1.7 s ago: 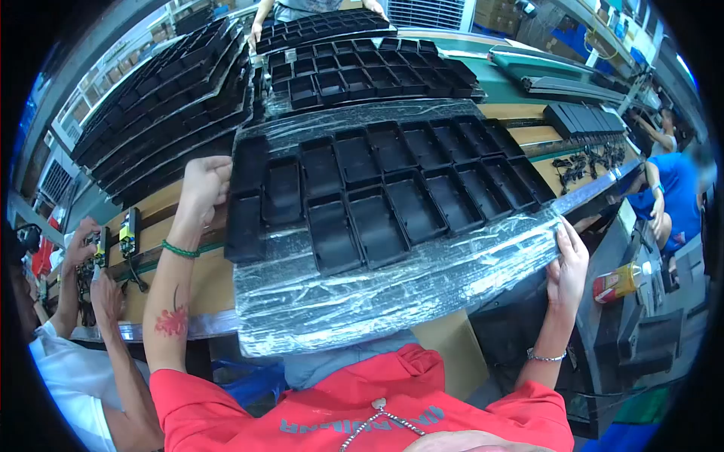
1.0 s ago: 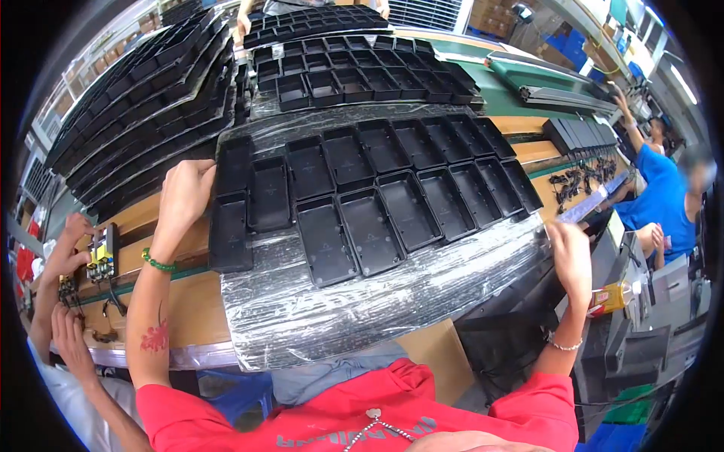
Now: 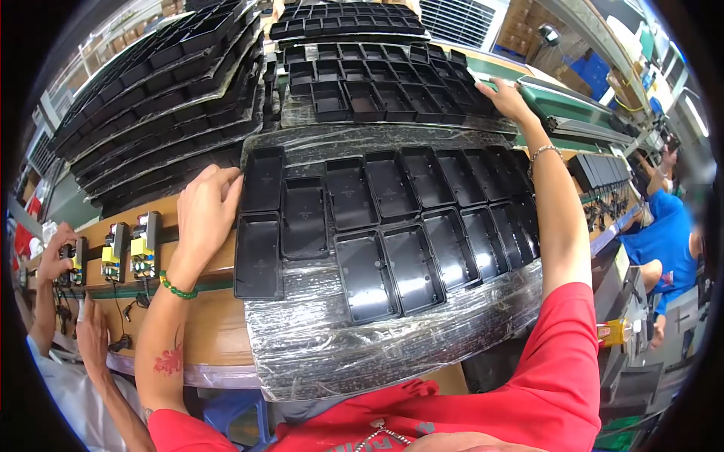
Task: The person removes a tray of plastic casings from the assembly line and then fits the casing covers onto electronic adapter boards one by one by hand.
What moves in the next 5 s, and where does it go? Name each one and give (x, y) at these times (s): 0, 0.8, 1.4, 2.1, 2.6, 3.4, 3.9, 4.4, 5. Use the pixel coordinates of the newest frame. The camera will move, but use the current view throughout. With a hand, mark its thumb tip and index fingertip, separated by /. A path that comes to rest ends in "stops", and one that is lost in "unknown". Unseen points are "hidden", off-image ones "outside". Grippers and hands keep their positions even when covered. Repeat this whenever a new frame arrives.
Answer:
plastic-wrapped tray of casings: (385, 251) (390, 246) (395, 257) (404, 249) (397, 244) (397, 246) (358, 252) (375, 247) (403, 243)
black plastic casing cover: hidden hidden (511, 111) (511, 111) (503, 81) outside (247, 151) (314, 325) (314, 325)
left hand: (238, 181)/(235, 175) (238, 178)/(235, 175) (237, 179)/(235, 173) (234, 180)/(232, 172) (237, 181)/(233, 174) (236, 181)/(233, 177) (237, 180)/(238, 176) (238, 177)/(237, 175) (247, 168)/(241, 173)
right hand: (477, 85)/(490, 84) (454, 79)/(447, 70) (524, 206)/(528, 183) (523, 130)/(531, 114) (513, 128)/(526, 126) outside (286, 171)/(272, 86) (373, 345)/(352, 311) (558, 297)/(549, 290)

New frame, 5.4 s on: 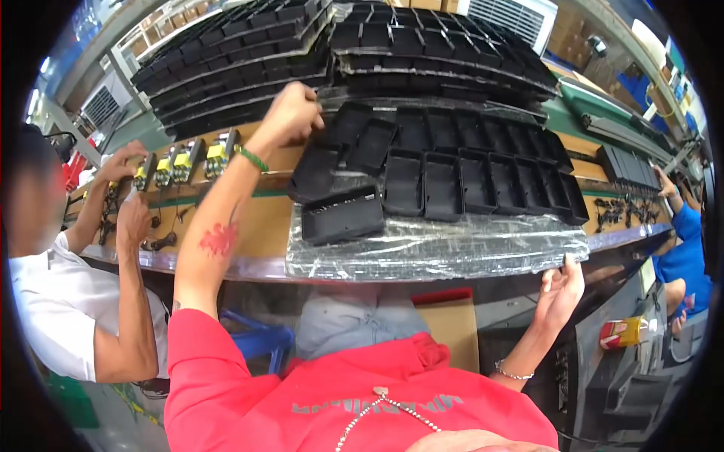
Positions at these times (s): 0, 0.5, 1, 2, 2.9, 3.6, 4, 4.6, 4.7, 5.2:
plastic-wrapped tray of casings: (436, 186) (436, 190) (443, 210) (461, 179) (456, 16) (451, 40) (457, 28) (448, 6) (445, 4) outside
black plastic casing cover: (343, 217) (337, 222) (329, 241) (321, 226) (384, 1) (438, 30) stops
left hand: (319, 109)/(319, 105) (322, 103)/(310, 106) (314, 107)/(309, 100) (300, 46)/(296, 43) outside outside (396, 29)/(394, 16) outside outside outside
right hand: (571, 256)/(566, 248) (572, 256)/(565, 254) (579, 278)/(572, 275) (644, 275)/(639, 265) (587, 60)/(582, 60) (554, 77)/(548, 82) (498, 85)/(494, 74) (379, 18)/(398, 4) (377, 15)/outside (385, 8)/(403, 1)

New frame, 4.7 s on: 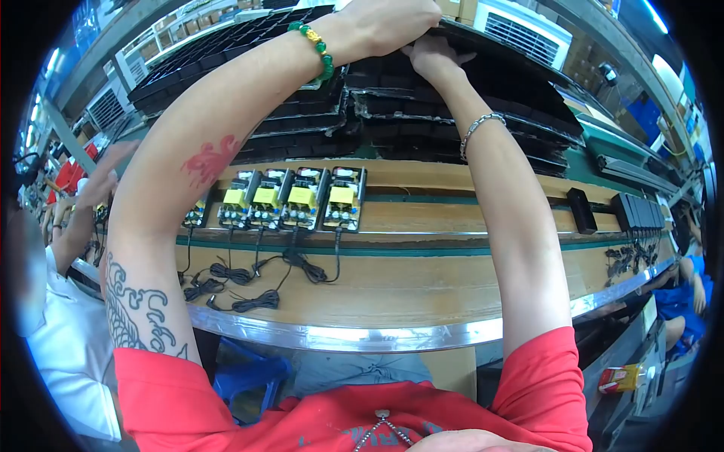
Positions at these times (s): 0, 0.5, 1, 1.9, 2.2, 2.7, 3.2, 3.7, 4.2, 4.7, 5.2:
plastic-wrapped tray of casings: (475, 40) (474, 20) (462, 40) (469, 68) stops
black plastic casing cover: (581, 211) (581, 211) (581, 211) hidden hidden hidden (616, 164) (457, 199) (474, 192) (494, 166) (421, 199)
black plastic casing cover: hidden (445, 36) (514, 40) (590, 171) hidden hidden hidden hidden hidden hidden hidden
left hand: (420, 24)/(413, 22) (416, 4)/(409, 4) (416, 27)/(411, 25) (394, 318)/(406, 303) (414, 343)/(430, 328) (395, 341)/(403, 314) (398, 338)/(401, 311) (397, 333)/(394, 313) (392, 331)/(390, 315) (391, 333)/(390, 317) (383, 335)/(385, 318)
right hand: (399, 45)/(419, 27) (408, 39)/(428, 31) (548, 68)/(554, 51) (583, 184)/(604, 169) (593, 101)/(614, 87) (568, 170)/(571, 164) (626, 154)/(626, 150) (467, 227)/(470, 166) (486, 223)/(468, 161) (545, 178)/(466, 131) (421, 230)/(432, 178)

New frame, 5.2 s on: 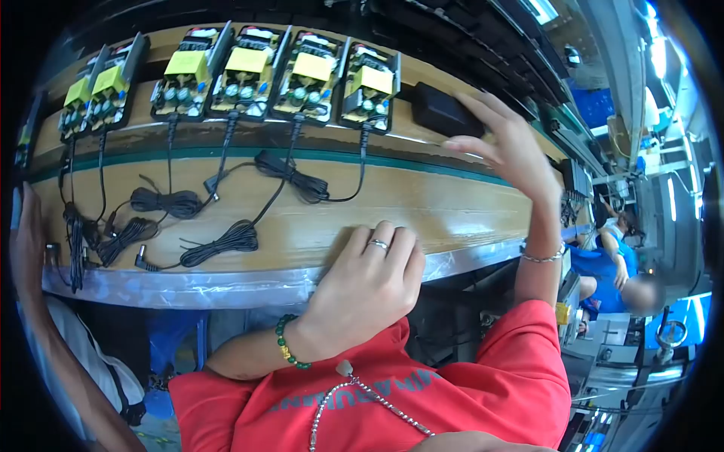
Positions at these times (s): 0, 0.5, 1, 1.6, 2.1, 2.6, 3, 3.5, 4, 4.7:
black plastic casing cover: hidden hidden hidden hidden outside (505, 26) (515, 92) (458, 133) (494, 169) (481, 120)
black plastic casing cover: (446, 111) (442, 125) (440, 84) (370, 79) stops
adapter board with cable: hidden hidden hidden hidden (63, 86) (63, 86) (63, 86) (66, 105) (214, 66) (277, 69)
left hand: (397, 269)/(401, 248) (396, 271)/(399, 247) (398, 275)/(399, 250) (397, 277)/(396, 256) (401, 271)/(403, 258) (406, 268)/(406, 259) (390, 282)/(426, 262) (66, 94)/(58, 114) (228, 67)/(192, 57) (216, 21)/(212, 11)
right hand: (446, 146)/(462, 93) (432, 184)/(424, 78) (436, 152)/(435, 35) (370, 134)/(361, 26) outside (522, 57)/(552, 37) (529, 124)/(572, 82) (467, 92)/(477, 69) (472, 201)/(507, 132) (464, 163)/(481, 78)

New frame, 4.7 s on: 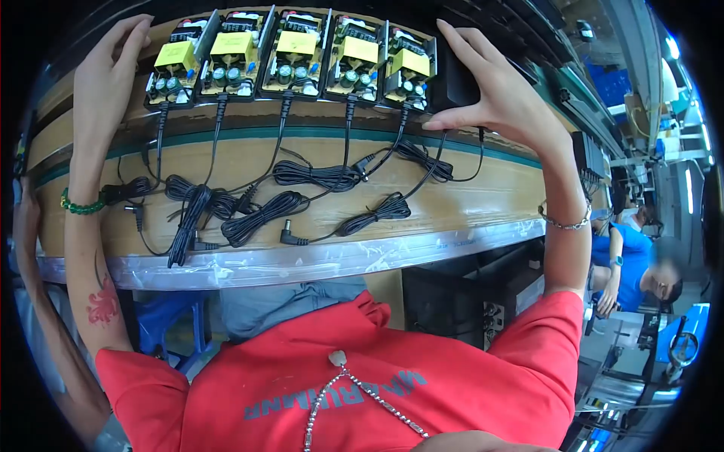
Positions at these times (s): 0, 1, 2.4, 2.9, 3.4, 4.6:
black plastic casing cover: (452, 77) (468, 82) stops
black plastic casing cover: hidden (546, 12) (532, 107) (521, 106) (425, 60) (421, 69)
left hand: (141, 29)/(144, 19) (153, 34)/(156, 32) (156, 42)/(161, 34) (155, 44)/(159, 37) (158, 45)/(163, 37) (154, 48)/(159, 44)
right hand: (430, 129)/(442, 24) outside/(558, 19) (540, 77)/(542, 74) (508, 141)/(518, 70) (405, 123)/outside outside

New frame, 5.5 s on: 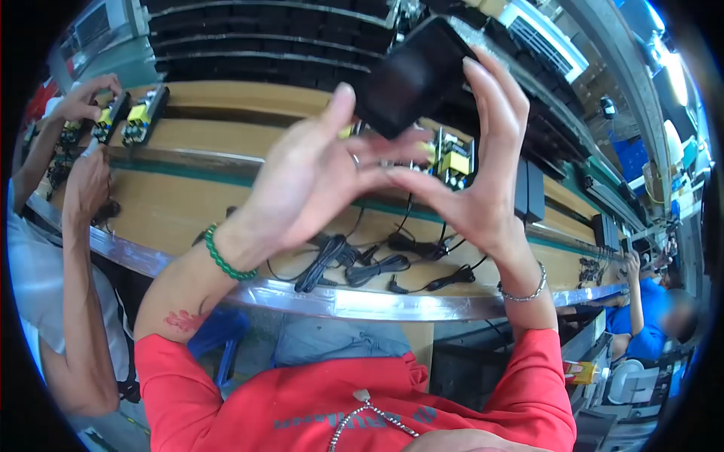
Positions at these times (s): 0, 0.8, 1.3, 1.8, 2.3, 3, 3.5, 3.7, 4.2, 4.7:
black plastic casing cover: (413, 77) (460, 164) (457, 162) (459, 168) stops
black plastic casing cover: hidden hidden hidden hidden (446, 10) (406, 154) (456, 134) (417, 150) stops
left hand: (346, 85)/(412, 113) (384, 140)/(399, 72) (361, 143)/(373, 87) (340, 127)/(359, 83) (331, 125)/(353, 76) (349, 153)/(383, 82) (327, 112)/(340, 45) (321, 120)/(338, 53) (318, 121)/(341, 68) (310, 118)/(296, 106)
right hand: (397, 162)/(473, 56) (474, 198)/(463, 113) (466, 198)/(456, 116) (445, 103)/(455, 92) (429, 6)/(445, 14) (435, 237)/(463, 88) (432, 172)/(448, 87) (394, 184)/(407, 103) (401, 150)/(410, 83) (487, 40)/(514, 25)

